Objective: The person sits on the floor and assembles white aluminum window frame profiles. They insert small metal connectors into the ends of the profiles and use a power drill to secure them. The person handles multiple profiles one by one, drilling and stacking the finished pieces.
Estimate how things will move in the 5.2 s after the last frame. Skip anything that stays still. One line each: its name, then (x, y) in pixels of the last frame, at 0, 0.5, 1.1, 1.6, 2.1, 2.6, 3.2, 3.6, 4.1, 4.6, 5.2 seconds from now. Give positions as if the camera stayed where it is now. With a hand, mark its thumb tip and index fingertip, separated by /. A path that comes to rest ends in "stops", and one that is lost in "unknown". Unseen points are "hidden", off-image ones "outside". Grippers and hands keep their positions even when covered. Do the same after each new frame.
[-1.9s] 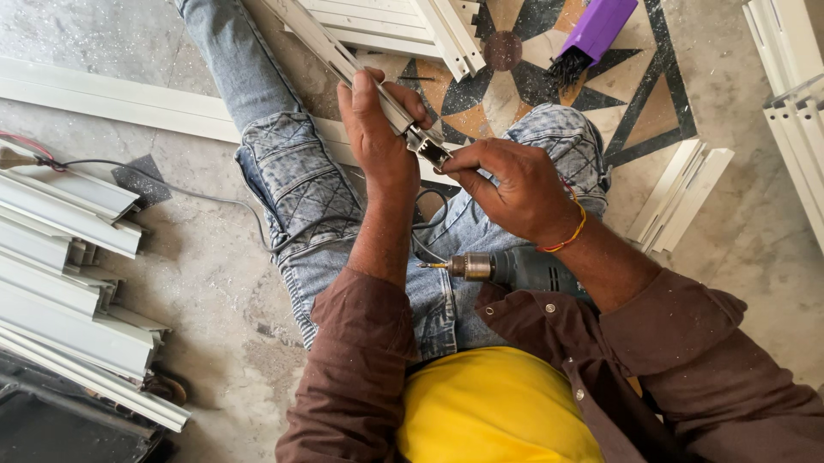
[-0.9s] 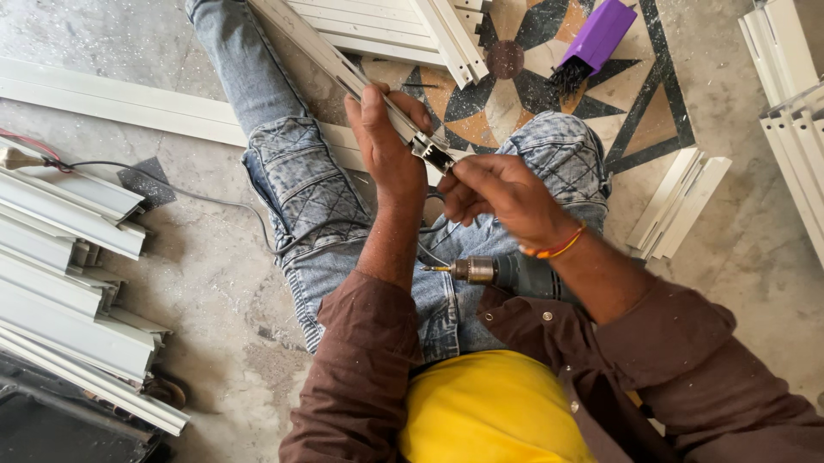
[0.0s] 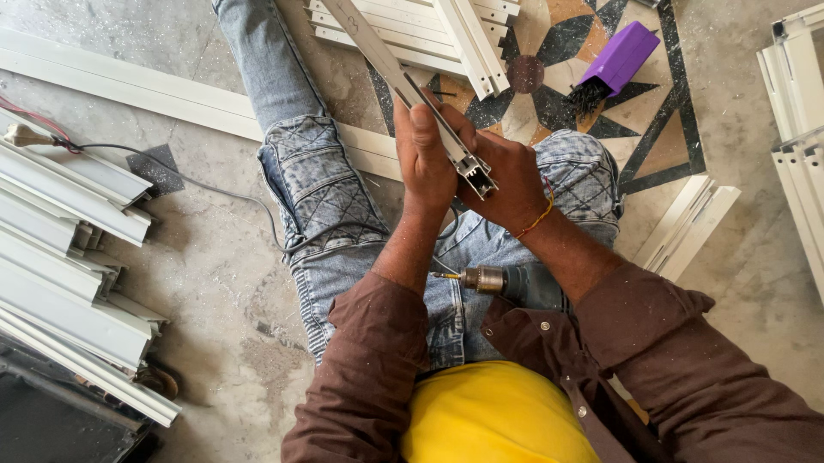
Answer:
dark teal power drill: (533, 284) (533, 284) (533, 284) (714, 282) (652, 318) (630, 330) (582, 349) (568, 360) (570, 343) (612, 320) (561, 332)
three-sided white aluminum frame: (399, 80) (403, 75) (324, 66) (256, 51) (258, 4) (241, 0) (269, 9) (295, 5) (355, 16) (271, 24) (464, 172)
left hand: (418, 110)/(438, 103) (438, 105)/(447, 98) (331, 70)/(367, 73) (197, 1)/(258, 16) outside outside outside outside outside (314, 22)/(320, 2) (332, 203)/(371, 129)
right hand: (449, 167)/(456, 146) (447, 168)/(453, 125) (658, 313)/(633, 309) (733, 327)/(692, 289) (678, 390)/(655, 307) (619, 397)/(684, 318) (620, 360)/(670, 316) (602, 365)/(647, 338) (589, 378)/(654, 320) (680, 330)/(643, 314) (601, 344)/(613, 288)

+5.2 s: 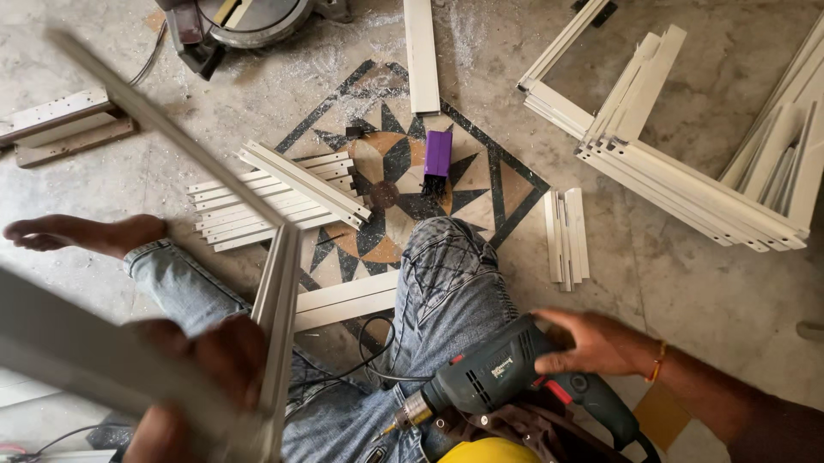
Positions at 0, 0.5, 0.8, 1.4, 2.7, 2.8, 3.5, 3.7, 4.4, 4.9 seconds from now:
dark teal power drill: (500, 369) (497, 348) stops
three-sided white aluminum frame: (277, 302) (470, 332) (693, 159) (692, 165) (630, 134) stops
long white aluminum profile with holes: (309, 177) (309, 177) (309, 177) (309, 177) (309, 177) (309, 177) (317, 169) (313, 162) (363, 251) (342, 257)
left hand: (196, 365)/(214, 305) (290, 311)/(377, 266) (218, 281)/(259, 255) (187, 361)/(189, 358) (231, 358)/(229, 353) (251, 354)/(246, 351) (253, 356)/(247, 353) (254, 356)/(249, 352) (388, 272)/(367, 220) (356, 279)/(333, 248)
right hand: (537, 362)/(531, 308) (527, 330)/(507, 281) (683, 215)/(689, 173) (712, 210)/(727, 177) (628, 185)/(651, 141) (532, 206)/(533, 176) (381, 202)/(388, 206) (382, 186)/(385, 188) (375, 269)/(356, 230) (610, 216)/(613, 201)

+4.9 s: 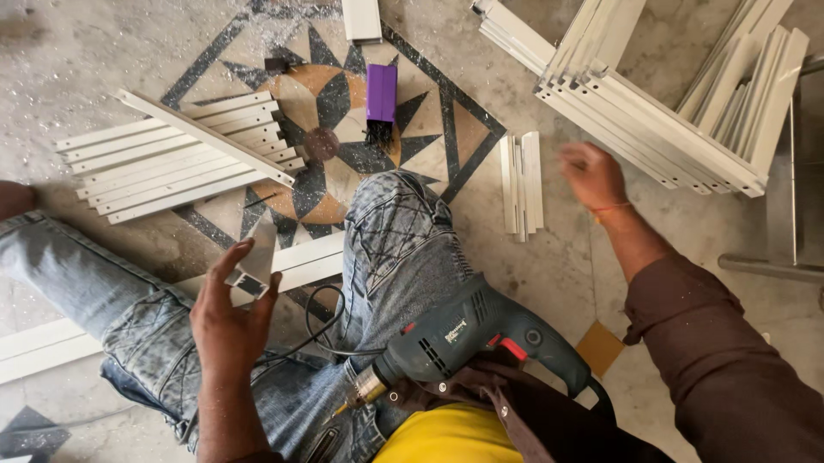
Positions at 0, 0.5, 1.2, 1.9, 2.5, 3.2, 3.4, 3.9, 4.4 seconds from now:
long white aluminum profile with holes: (257, 255) (244, 254) (233, 272) (220, 283) (213, 307) (240, 304) (225, 298) (214, 295) (223, 296)
short white aluminum profile: hidden hidden hidden (470, 124) (488, 76) (99, 266) (77, 263) (54, 260) (68, 264)
bunch of short white aluminum profiles: (521, 184) (517, 168) (450, 140) (442, 137) stops
left hand: (281, 274)/(245, 244) (263, 275)/(224, 249) (263, 278)/(222, 252) (260, 279)/(219, 251) (250, 290)/(243, 289) (204, 274)/(216, 255) (179, 275)/(199, 252) (157, 271)/(183, 249) (159, 273)/(185, 253)
right hand: (556, 167)/(559, 150) (492, 206)/(534, 184) (454, 173)/(483, 146) (486, 166)/(490, 151) (491, 144)/(490, 130) (354, 167)/(348, 161) (414, 131)/(413, 128) (406, 139)/(412, 142) (425, 147)/(434, 140)

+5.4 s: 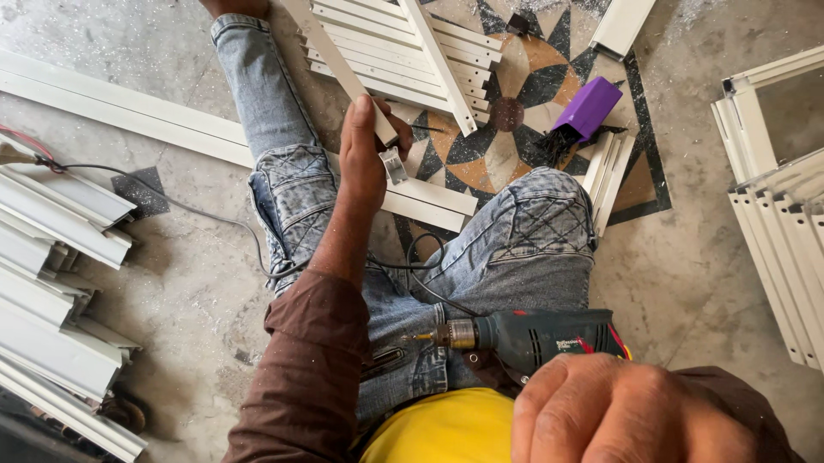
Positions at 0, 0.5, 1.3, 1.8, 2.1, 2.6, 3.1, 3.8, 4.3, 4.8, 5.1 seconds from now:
long white aluminum profile with holes: (394, 167) (385, 158) (387, 154) (389, 155) (391, 155) (413, 177) (410, 179) (410, 179) (411, 177) (411, 185) (444, 236)
short white aluminum profile: (337, 64) (319, 60) (332, 67) (334, 68) (337, 70) (356, 84) (355, 85) (357, 85) (353, 87) (341, 86) (327, 107)
black screw: hidden (455, 205) (427, 188) (409, 184) (409, 185) (416, 195) (414, 198) (414, 198) (417, 196) hidden hidden
left hand: (359, 97)/(384, 107) (340, 91)/(370, 98) (344, 86)/(376, 94) (345, 86)/(376, 93) (348, 86)/(379, 94) (371, 108)/(396, 115) (367, 110)/(394, 121) (370, 111)/(393, 121) (369, 115)/(389, 121) (361, 115)/(388, 120) (348, 167)/(407, 153)

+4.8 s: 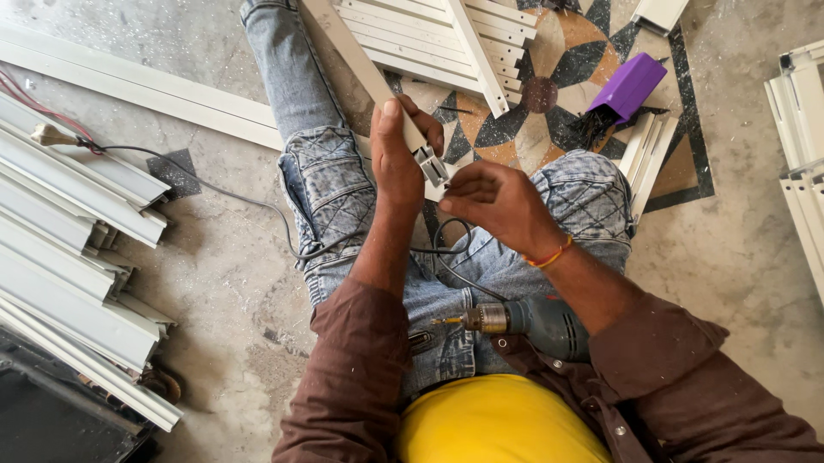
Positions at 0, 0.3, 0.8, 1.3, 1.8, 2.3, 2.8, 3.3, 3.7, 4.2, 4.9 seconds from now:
dark teal power drill: (551, 327) (551, 327) (551, 327) (551, 327) (551, 327) (592, 309) (697, 262) (635, 279) (633, 287) (588, 351) (552, 344)
long white aluminum profile with holes: (434, 171) (469, 222) (471, 260) (471, 272) (384, 199) (382, 188) (380, 158) (384, 157) (381, 160) (377, 172) (374, 177)
short white aluminum profile: (364, 71) (350, 92) (352, 131) (356, 126) (215, 135) (232, 150) (200, 87) (198, 84) (190, 73) (231, 60) (253, 62)
black screw: hidden hidden hidden hidden hidden (326, 203) (375, 164) (373, 148) (375, 146) (380, 161) (384, 171)
left hand: (384, 100)/(411, 105) (373, 149)/(432, 135) (360, 186)/(429, 181) (373, 198)/(432, 196) (240, 175)/(296, 163) (233, 160)/(279, 157) (243, 99)/(290, 99) (231, 86)/(284, 86) (232, 80)/(284, 79) (250, 69)/(313, 80) (284, 72)/(326, 81)
right hand: (445, 203)/(450, 180) (473, 224)/(475, 170) (465, 241)/(478, 208) (452, 241)/(472, 214) (652, 282)/(663, 265) (651, 338)/(634, 324) (734, 336)/(698, 272) (681, 351)/(645, 286) (674, 361)/(656, 287) (612, 399)/(663, 344) (597, 389)/(612, 354)

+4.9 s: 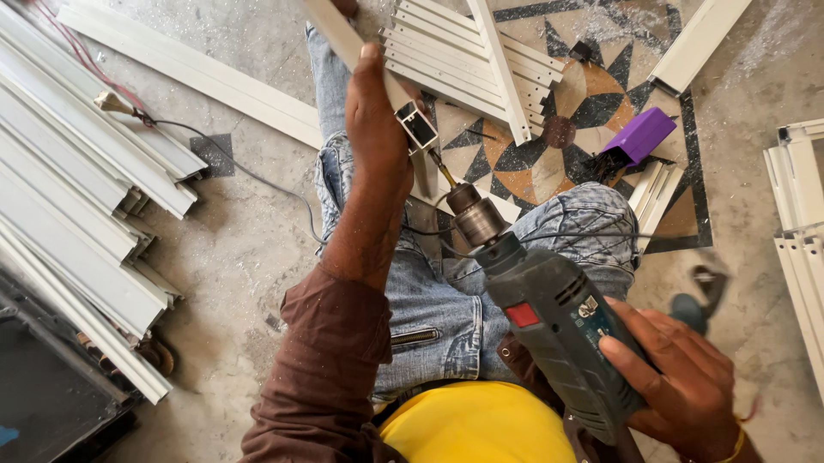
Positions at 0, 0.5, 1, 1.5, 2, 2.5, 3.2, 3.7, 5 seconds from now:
dark teal power drill: (560, 328) (640, 384) (584, 362) (612, 345) stops
long white aluminum profile with holes: (421, 157) (452, 171) (492, 182) (647, 231) (594, 236) (573, 247) (569, 268) (533, 230) (508, 170)
short white aluminum profile: (345, 41) (384, 54) (442, 75) (470, 154) (402, 186) (365, 251) (368, 262) (651, 88) (460, 88)
left hand: (370, 52)/(397, 70) (400, 87)/(429, 102) (446, 120)/(474, 127) (589, 202)/(559, 188) (571, 260)/(571, 235) (564, 261)/(532, 247) (557, 277)/(528, 263) (442, 271)/(420, 224) (541, 180)/(522, 150)
right hand: (597, 379)/(616, 336) (708, 412)/(676, 388) (635, 371)/(630, 353) (633, 284)/(672, 214) (587, 247)/(573, 202) (572, 257)/(557, 225) (567, 280)/(554, 244) (687, 211)/(661, 185) (636, 256)/(632, 250)

